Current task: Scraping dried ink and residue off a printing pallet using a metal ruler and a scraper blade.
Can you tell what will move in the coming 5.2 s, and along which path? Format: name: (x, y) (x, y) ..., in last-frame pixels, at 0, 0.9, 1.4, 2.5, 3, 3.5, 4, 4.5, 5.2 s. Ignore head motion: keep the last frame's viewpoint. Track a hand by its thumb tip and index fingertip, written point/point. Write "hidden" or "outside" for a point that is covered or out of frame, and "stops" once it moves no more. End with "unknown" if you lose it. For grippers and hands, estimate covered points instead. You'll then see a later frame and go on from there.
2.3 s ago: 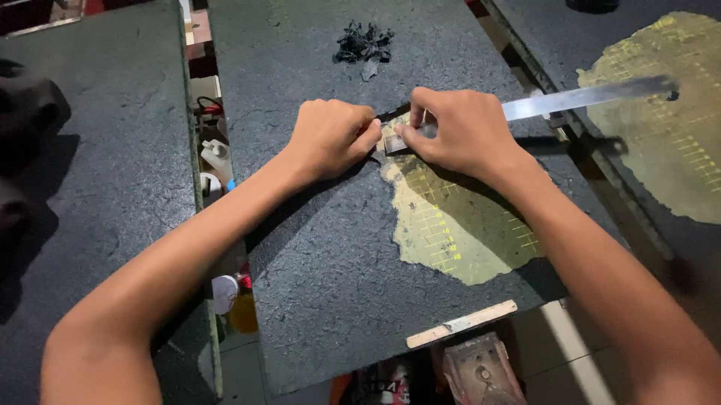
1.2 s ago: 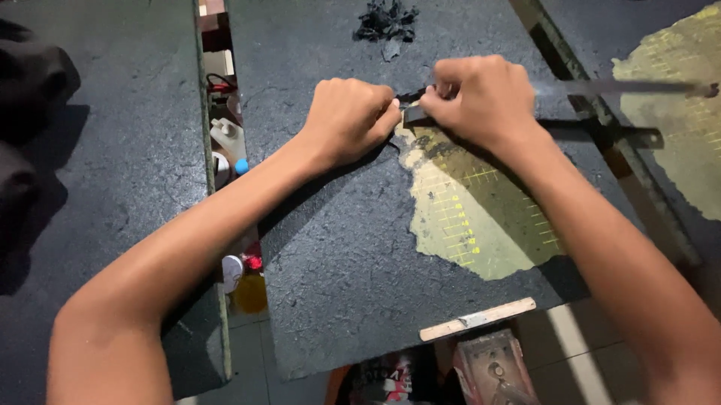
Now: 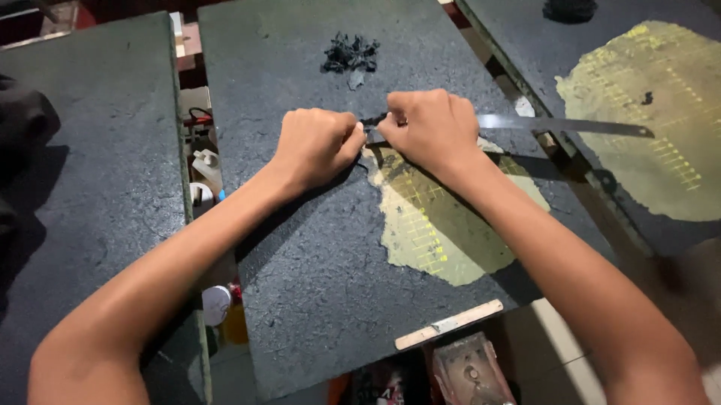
long metal ruler: (507, 121) (552, 114) (489, 119) (461, 102) (460, 97) (478, 90) (517, 87) (508, 98) (504, 101)
left hand: (357, 125)/(337, 145) (359, 126)/(335, 143) (387, 146)/(346, 134) (355, 127)/(342, 126) stops
right hand: (391, 122)/(405, 125) (425, 77)/(452, 105) (384, 133)/(382, 110) (404, 113)/(386, 104) (373, 105)/(380, 95) (370, 110)/(384, 97) (394, 110)/(399, 108) (393, 116)/(398, 94) (394, 117)/(392, 94)

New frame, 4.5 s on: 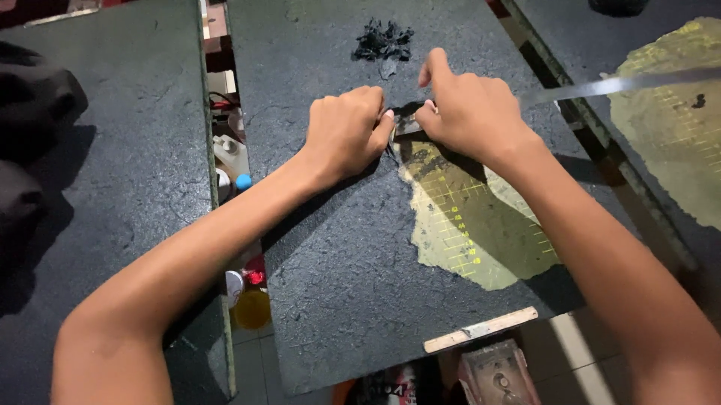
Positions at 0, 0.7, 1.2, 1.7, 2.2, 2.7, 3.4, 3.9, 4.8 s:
long metal ruler: (558, 93) (554, 97) (580, 93) (533, 57) (503, 72) (491, 83) (505, 76) (528, 89) (542, 80)
left hand: (388, 112)/(369, 117) (387, 113)/(369, 118) (396, 115)/(375, 122) (409, 132)/(367, 142) (391, 126)/(366, 135) (388, 126)/(368, 135) (389, 126)/(367, 137) (388, 125)/(370, 135) (391, 133)/(372, 139)
right hand: (430, 109)/(436, 85) (431, 109)/(430, 85) (450, 95)/(447, 75) (435, 119)/(425, 88) (417, 122)/(415, 100) (421, 116)/(410, 95) (422, 102)/(420, 74) (427, 103)/(429, 77) (427, 111)/(439, 111)

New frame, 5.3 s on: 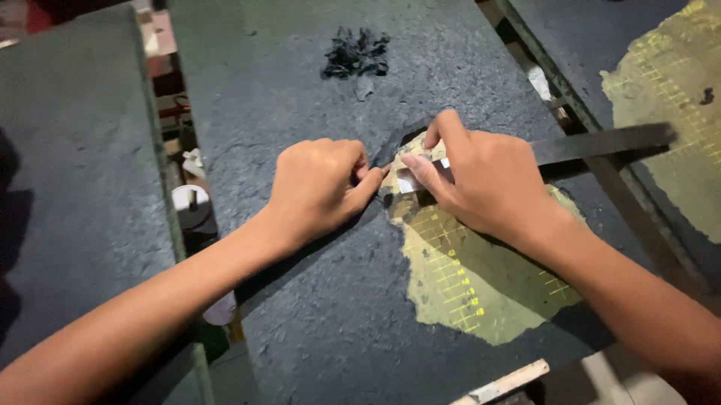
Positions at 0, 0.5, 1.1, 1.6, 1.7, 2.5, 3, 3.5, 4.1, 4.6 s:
long metal ruler: (536, 153) (518, 156) (520, 156) (526, 156) (527, 156) (531, 162) (538, 148) (529, 118) (517, 119) (508, 116)
left hand: (379, 172)/(351, 181) (389, 177)/(377, 156) (385, 168)/(376, 143) (389, 168)/(365, 160) (391, 174)/(367, 159) (382, 172)/(365, 154) (370, 165)/(352, 171) (370, 163)/(347, 172) stops
right hand: (407, 162)/(440, 149) (413, 175)/(428, 145) (422, 187)/(418, 169) (427, 171)/(432, 162) (429, 169)/(438, 163) (429, 153)/(442, 134) (421, 164)/(439, 171) (417, 131)/(435, 142) (407, 150)/(426, 160) (404, 136)/(427, 156)

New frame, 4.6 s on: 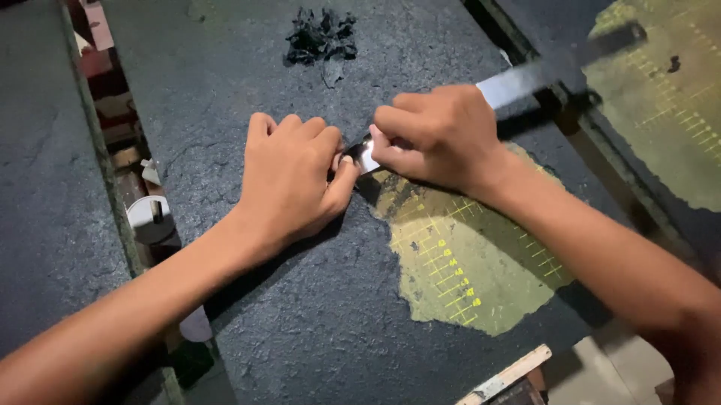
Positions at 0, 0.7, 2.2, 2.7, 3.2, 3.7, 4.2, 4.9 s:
long metal ruler: (496, 91) (501, 90) (542, 131) (530, 212) (527, 210) (555, 138) (546, 81) (534, 146)
left hand: (344, 156)/(322, 171) (352, 161)/(329, 171) (342, 159)/(328, 158) (344, 158)/(330, 158) (345, 159)/(328, 156) (346, 161)/(330, 159) (357, 211)/(382, 193) (362, 165)/(352, 172)
right hand: (382, 122)/(409, 142) (382, 140)/(413, 151) (381, 164)/(406, 148) (370, 164)/(397, 159) (371, 161)/(389, 155) (394, 199)/(402, 189) (403, 166)/(400, 159) (378, 164)/(389, 149)

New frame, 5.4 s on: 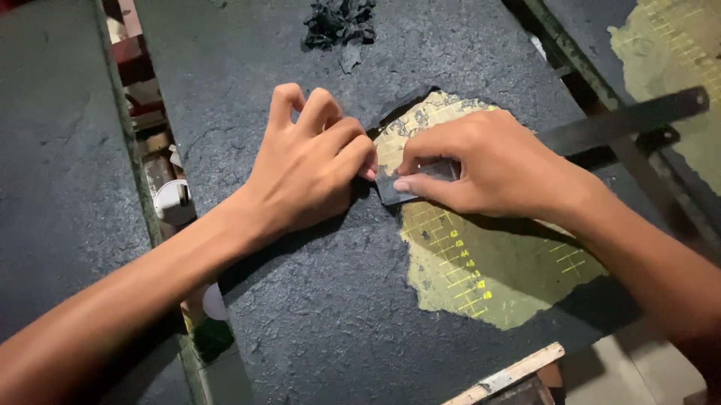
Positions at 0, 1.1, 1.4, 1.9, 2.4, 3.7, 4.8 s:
long metal ruler: (546, 143) (539, 165) (538, 169) (528, 165) (518, 144) (584, 120) (573, 121)
left hand: (373, 141)/(358, 157) (368, 140)/(346, 156) (365, 139)/(347, 153) (368, 139)/(344, 156) (360, 136)/(340, 156) (368, 174)/(406, 158) (393, 208)/(380, 190)
right hand: (401, 187)/(410, 183) (395, 151)/(402, 153) (396, 165)/(408, 169) (392, 162)/(398, 167) (395, 186)/(412, 184) (442, 147)/(445, 149) (438, 150)/(448, 138)

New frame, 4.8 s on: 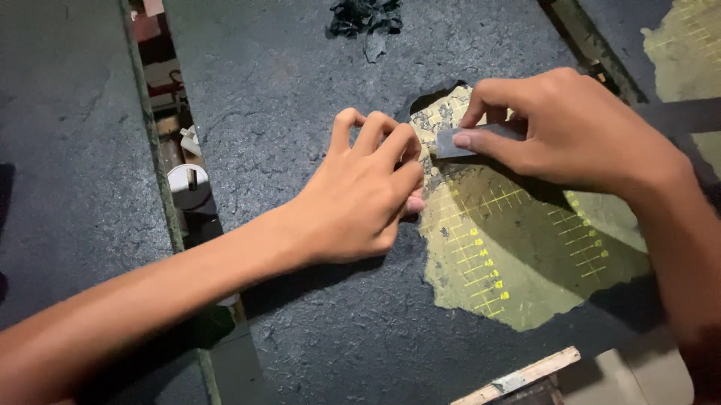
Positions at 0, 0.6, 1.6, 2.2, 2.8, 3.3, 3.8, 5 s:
long metal ruler: (608, 121) (611, 125) (619, 123) (616, 125) (610, 159) (599, 183) (604, 226) (613, 207)
left hand: (413, 202)/(401, 182) (411, 190)/(407, 201) (410, 189)/(410, 203) (374, 206)/(406, 198) (412, 211)/(406, 203) (407, 196)/(428, 206) (415, 200)/(396, 209) (411, 195)/(395, 205)
right hand: (463, 145)/(474, 133) (456, 148)/(470, 142) (460, 146)/(474, 143) (455, 150)/(466, 144) (440, 169)/(437, 150) (449, 182)/(455, 172) (433, 185)/(444, 167) (458, 193)/(453, 193)

